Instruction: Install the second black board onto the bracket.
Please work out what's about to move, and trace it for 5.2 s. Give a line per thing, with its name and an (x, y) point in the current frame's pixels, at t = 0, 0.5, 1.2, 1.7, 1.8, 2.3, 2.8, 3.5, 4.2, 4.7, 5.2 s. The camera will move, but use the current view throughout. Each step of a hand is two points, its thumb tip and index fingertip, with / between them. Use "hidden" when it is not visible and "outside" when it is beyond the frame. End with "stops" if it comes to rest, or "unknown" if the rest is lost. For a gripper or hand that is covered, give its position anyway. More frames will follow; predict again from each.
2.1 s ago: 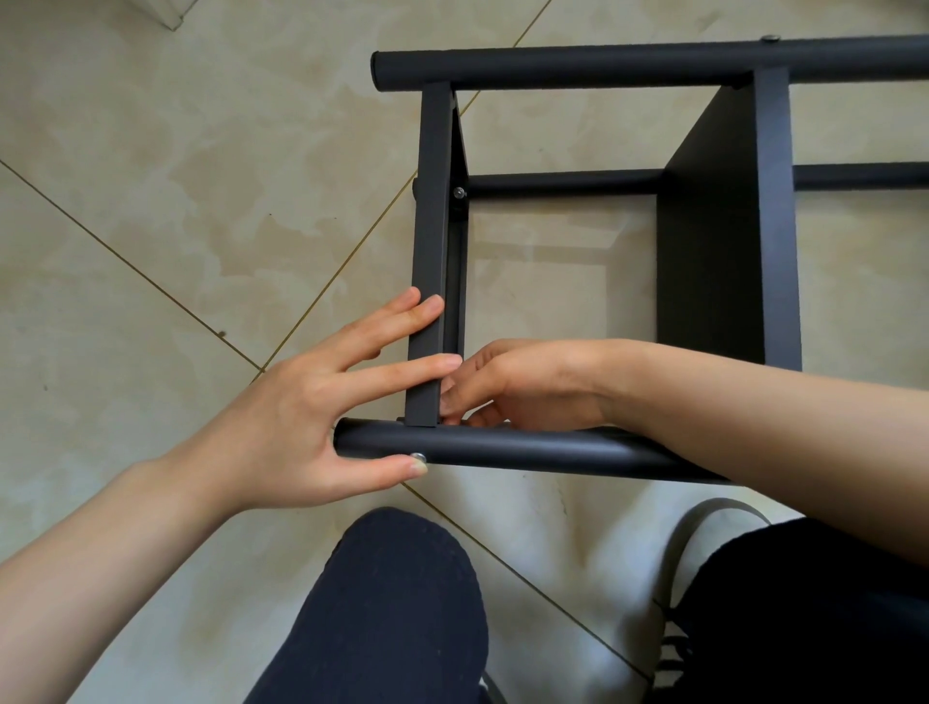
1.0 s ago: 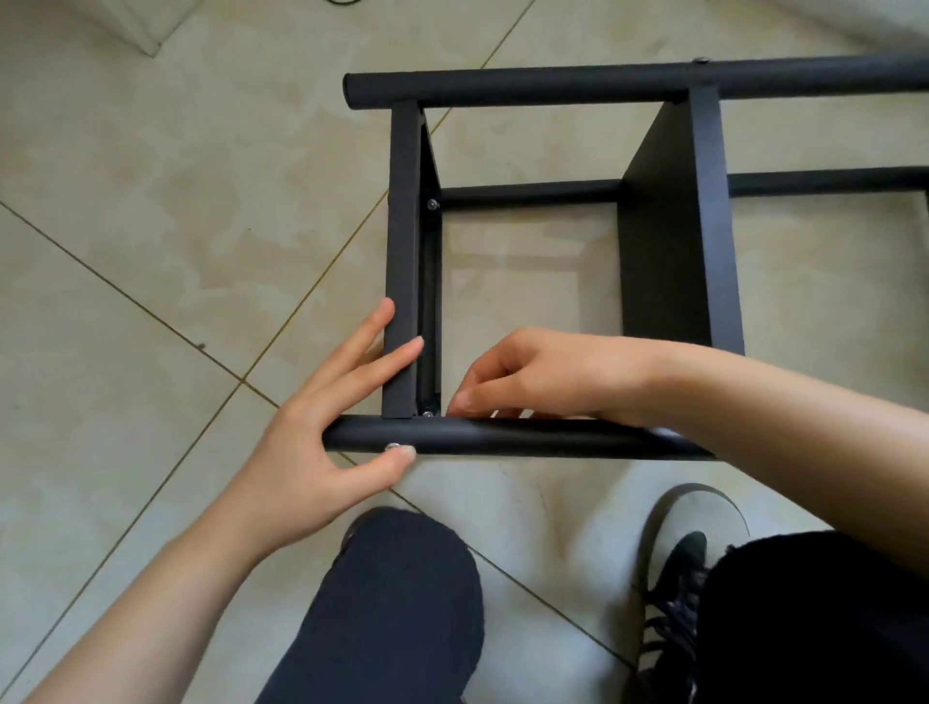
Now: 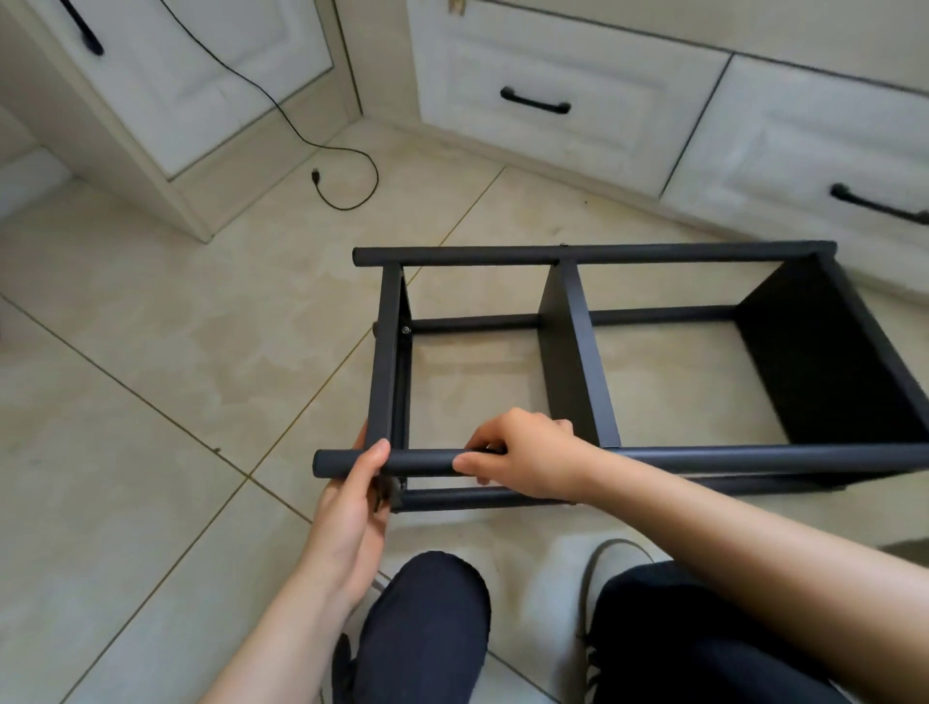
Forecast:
black three-tier shelf rack: (588, 363) (681, 300) outside hidden hidden outside outside outside hidden hidden hidden
left hand: (390, 442)/(394, 437) (433, 178)/(407, 153) unknown
right hand: (448, 452)/(464, 469) (529, 278)/(516, 306) unknown

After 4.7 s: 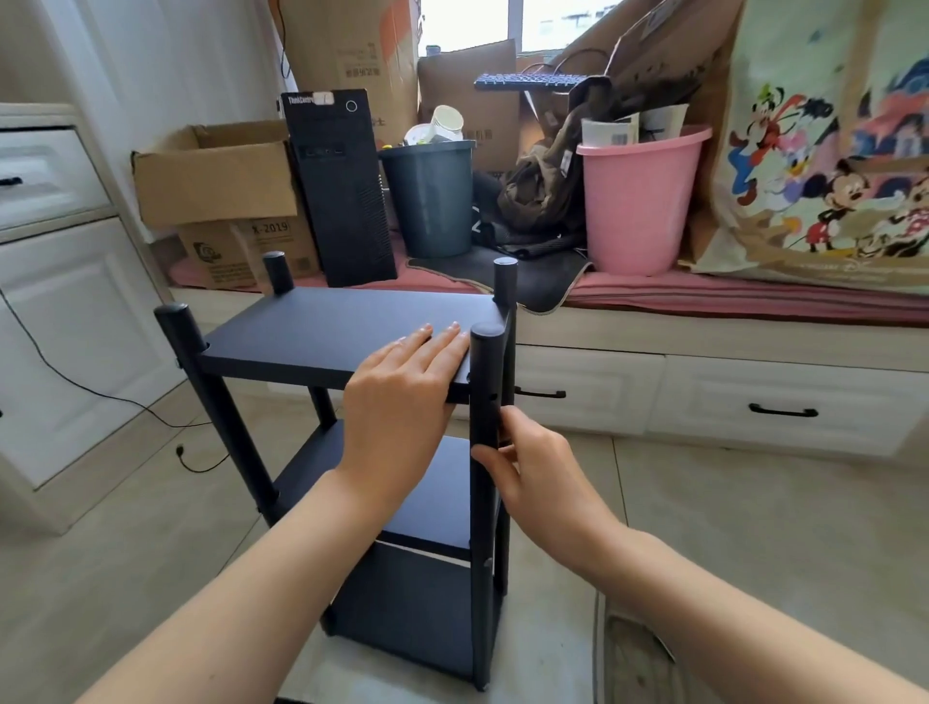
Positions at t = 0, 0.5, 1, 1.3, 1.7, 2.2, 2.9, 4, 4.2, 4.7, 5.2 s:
black three-tier shelf rack: (406, 479) (396, 474) (391, 473) (391, 461) (395, 464) (433, 429) (459, 420) (391, 465) stops
silver bolt: hidden hidden hidden hidden hidden hidden hidden (582, 394) (566, 382) (559, 385) (557, 387)
left hand: (437, 378)/(447, 338) (445, 409)/(454, 338) (498, 401)/(461, 348) (492, 389)/(464, 359) (503, 384)/(475, 359) (534, 372)/(502, 358) (538, 371)/(507, 356) (505, 381)/(505, 366) (497, 367)/(506, 408) (498, 350)/(517, 366) (508, 361)/(526, 365)
right hand: (474, 444)/(474, 433) (464, 442)/(462, 428) (471, 464)/(475, 443) (556, 530)/(558, 502) (638, 648)/(648, 653) (643, 649)/(650, 650) (629, 622)/(628, 630) (588, 412)/(600, 408) (572, 401)/(585, 399) (563, 408)/(581, 405) (563, 410)/(577, 407)

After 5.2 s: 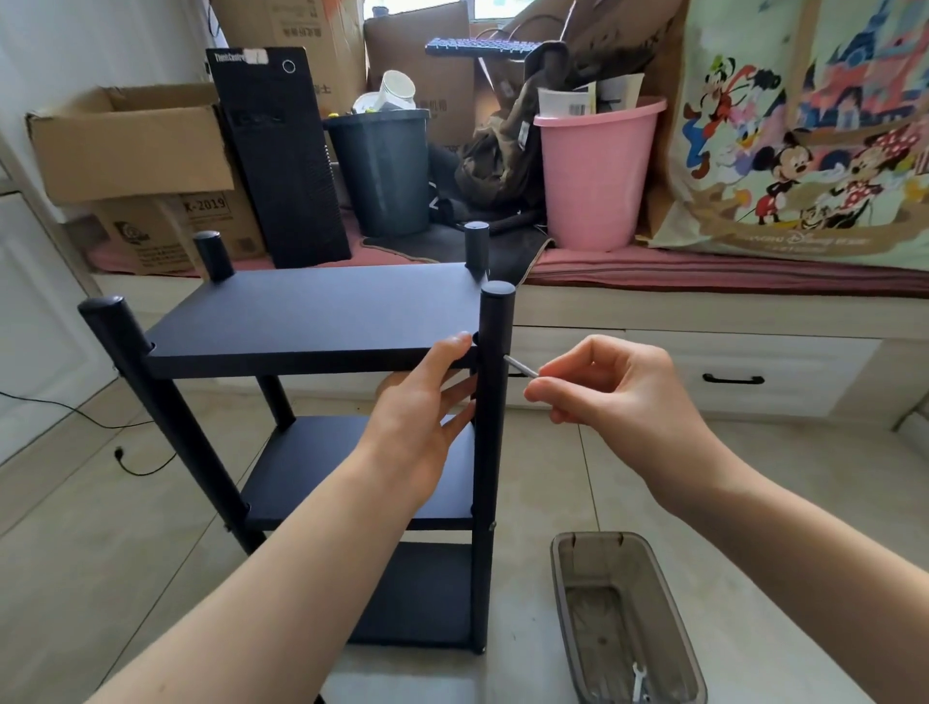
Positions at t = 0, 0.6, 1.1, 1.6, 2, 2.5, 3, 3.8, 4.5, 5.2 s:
left hand: (469, 341)/(488, 345) (469, 343)/(490, 346) (471, 341)/(495, 347) (468, 341)/(490, 347) (469, 343)/(487, 346) (466, 343)/(481, 349) (464, 338)/(480, 344) (469, 338)/(489, 340) (468, 339)/(488, 345) (470, 351)/(450, 341)
right hand: (528, 391)/(542, 387) (516, 379)/(528, 374) (503, 373)/(514, 370) (505, 372)/(517, 367) (504, 373)/(514, 365) (496, 361)/(522, 360) (501, 364)/(524, 366) (496, 362)/(508, 363) (503, 362)/(510, 318) (508, 371)/(477, 311)

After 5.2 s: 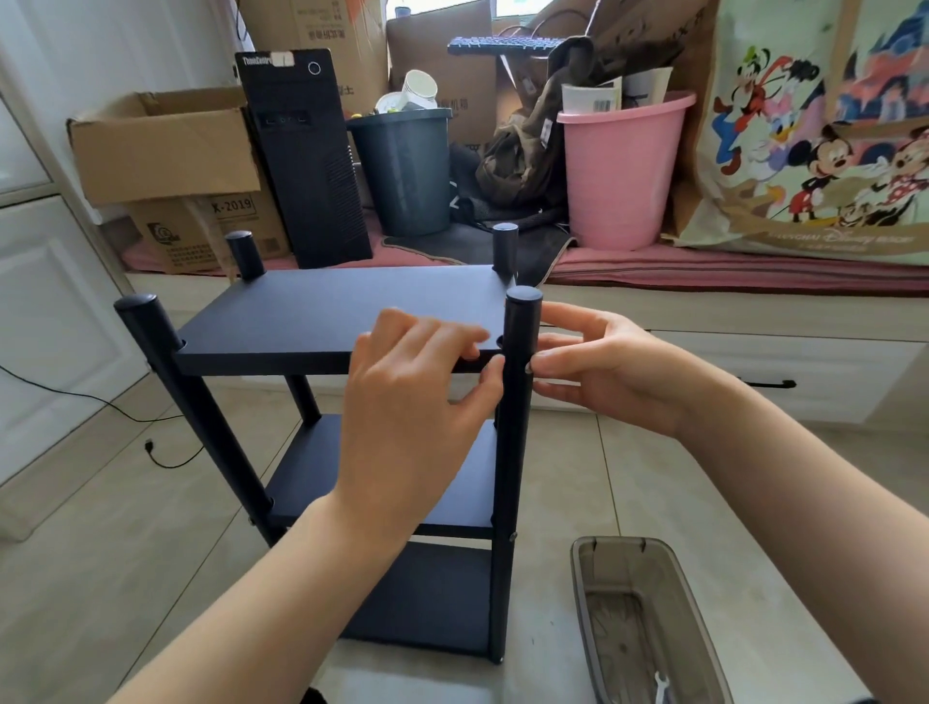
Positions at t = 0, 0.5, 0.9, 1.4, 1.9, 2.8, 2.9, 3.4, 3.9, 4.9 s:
black three-tier shelf rack: (363, 457) (364, 459) (368, 456) (368, 457) (401, 440) (442, 425) (444, 424) (444, 428) (451, 426) (385, 446)
small silver wrench: (662, 688) (662, 688) (662, 688) (662, 688) (662, 688) (625, 659) (622, 657) (609, 646) stops
left hand: (496, 352)/(476, 341) (542, 356)/(504, 314) (544, 362)/(497, 312) (538, 357)/(491, 320) (532, 352)/(495, 327) (533, 349)/(490, 336) (533, 348)/(490, 337) (535, 347)/(492, 334) (532, 344)/(491, 339) (539, 352)/(497, 322)
right hand: (533, 372)/(502, 311) (532, 314)/(508, 318) (508, 317)/(490, 343) (575, 443)/(570, 467) (649, 646)/(646, 649) (660, 686)/(644, 674) (655, 680)/(641, 668) (631, 656)/(623, 646) (628, 652)/(621, 649) (576, 494)/(566, 487)

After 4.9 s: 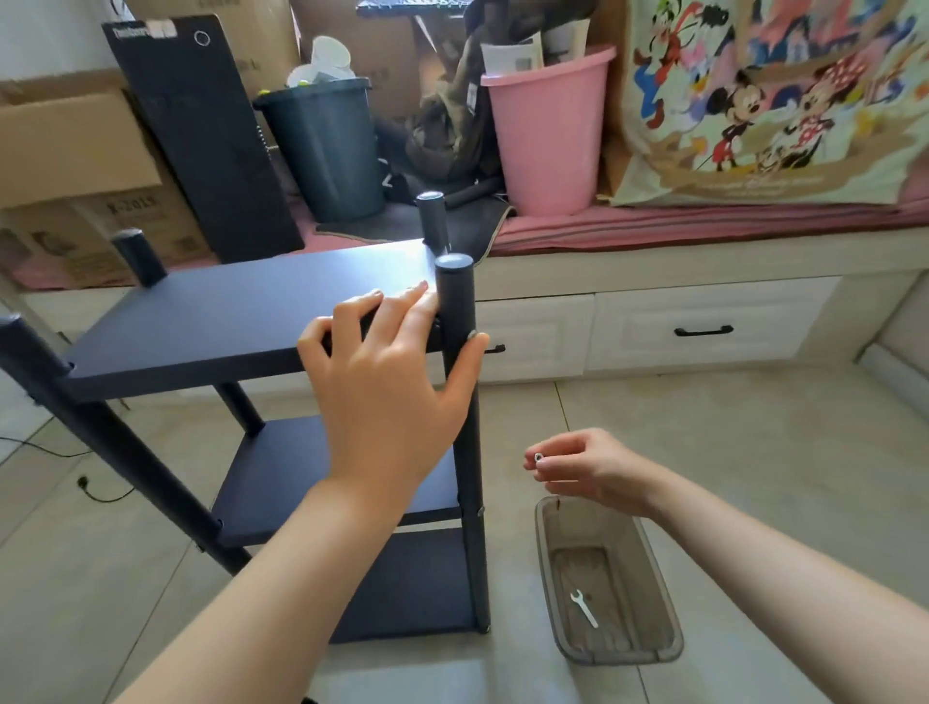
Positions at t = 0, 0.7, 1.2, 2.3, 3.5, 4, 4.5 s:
black three-tier shelf rack: (319, 450) (295, 465) (233, 469) outside (195, 574) (176, 575) (171, 578)
silver bolt: (473, 335) hidden hidden hidden outside outside outside
left hand: (473, 328)/(428, 301) (457, 330)/(414, 298) (292, 269)/(256, 250) outside outside outside outside
right hand: (535, 466)/(525, 459) (434, 370)/(429, 400) (345, 298)/(322, 329) (3, 483)/(3, 498) (166, 562)/(185, 565) outside/(29, 564) (14, 579)/(23, 587)

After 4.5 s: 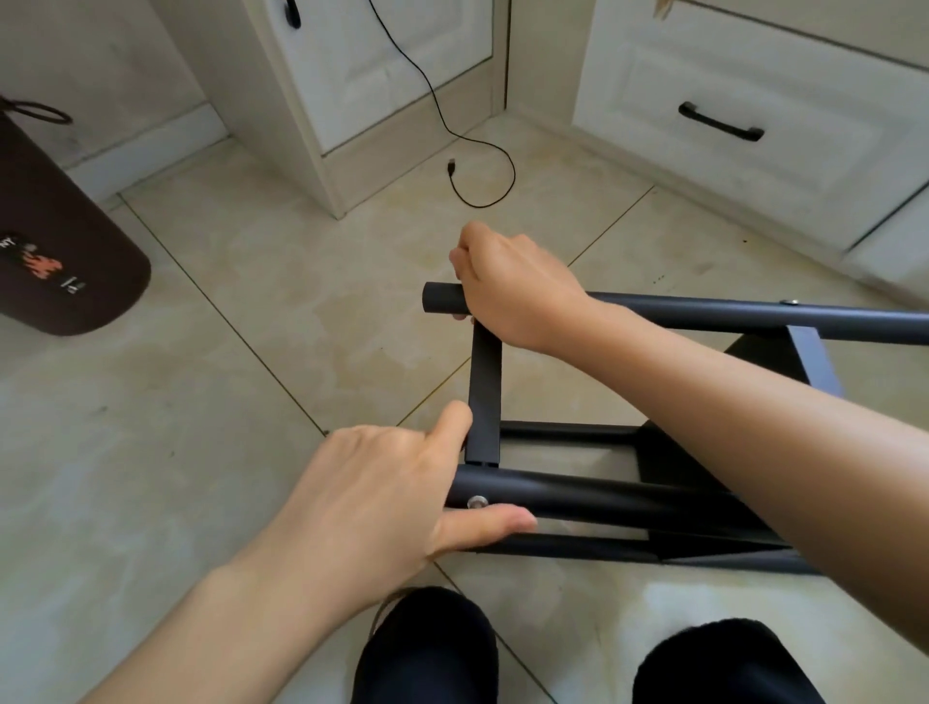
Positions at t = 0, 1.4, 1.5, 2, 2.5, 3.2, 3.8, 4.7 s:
black three-tier shelf rack: (711, 435) (702, 448) (704, 447) (710, 443) (724, 450) stops
left hand: (537, 529)/(446, 452) (513, 547)/(450, 456) (511, 558)/(470, 415) (516, 538)/(484, 397) (515, 542)/(484, 404) (520, 540)/(490, 403) stops
right hand: (471, 259)/(471, 274) (446, 270)/(456, 291) (447, 274)/(455, 291) (448, 268)/(460, 292) (544, 383)/(531, 381) (516, 461)/(512, 475) (481, 483)/(466, 493) (476, 492)/(481, 512)

